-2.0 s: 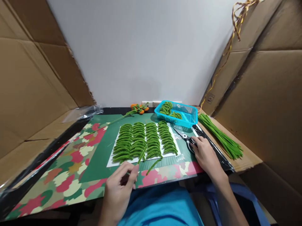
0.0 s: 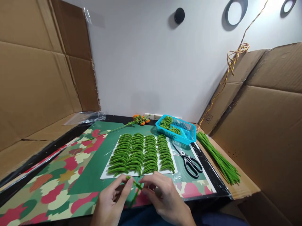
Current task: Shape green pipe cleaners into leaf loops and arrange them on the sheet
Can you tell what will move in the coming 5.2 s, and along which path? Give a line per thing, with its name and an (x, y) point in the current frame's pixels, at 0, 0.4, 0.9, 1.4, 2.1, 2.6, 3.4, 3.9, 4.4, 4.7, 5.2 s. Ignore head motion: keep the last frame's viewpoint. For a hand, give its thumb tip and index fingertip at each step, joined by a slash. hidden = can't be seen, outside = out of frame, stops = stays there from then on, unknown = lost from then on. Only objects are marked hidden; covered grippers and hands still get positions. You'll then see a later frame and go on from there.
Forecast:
short green pipe cleaner piece: (134, 183) (137, 180) (138, 177) (137, 178) (138, 180) (138, 183) (137, 184) (139, 186) (130, 181) (140, 179) (140, 179)
short green pipe cleaner piece: (135, 196) (135, 196) (135, 196) (135, 196) (135, 196) (135, 196) (135, 196) (135, 196) (138, 198) (137, 196) (143, 186)
left hand: (136, 181)/(133, 184) (132, 181)/(130, 180) (132, 182)/(130, 179) (131, 181)/(130, 178) (132, 179)/(132, 180) (132, 179)/(132, 181) (131, 179)/(133, 178) (131, 181)/(131, 182) (116, 183)/(114, 182) (120, 182)/(117, 178) (137, 185)/(131, 203)
right hand: (144, 190)/(138, 186) (149, 183)/(145, 176) (148, 182)/(145, 183) (147, 183)/(142, 183) (148, 184)/(144, 186) (147, 187)/(140, 193) (146, 190)/(141, 192) (150, 189)/(148, 193) (143, 188)/(140, 190) (143, 187)/(142, 193) (151, 188)/(147, 193)

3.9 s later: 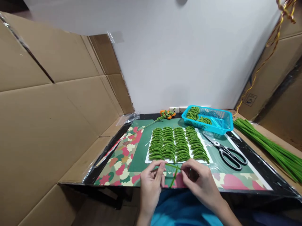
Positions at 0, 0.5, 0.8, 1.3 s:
short green pipe cleaner piece: (172, 166) (164, 161) (172, 161) (172, 161)
short green pipe cleaner piece: (174, 178) (174, 175) (173, 173) (177, 167)
left hand: (166, 162)/(166, 163) (155, 162)/(154, 162) (158, 162)/(155, 159) (171, 165)/(169, 178)
right hand: (183, 170)/(182, 173) (177, 168)/(175, 170) (178, 168)/(177, 172) (184, 169)/(181, 172)

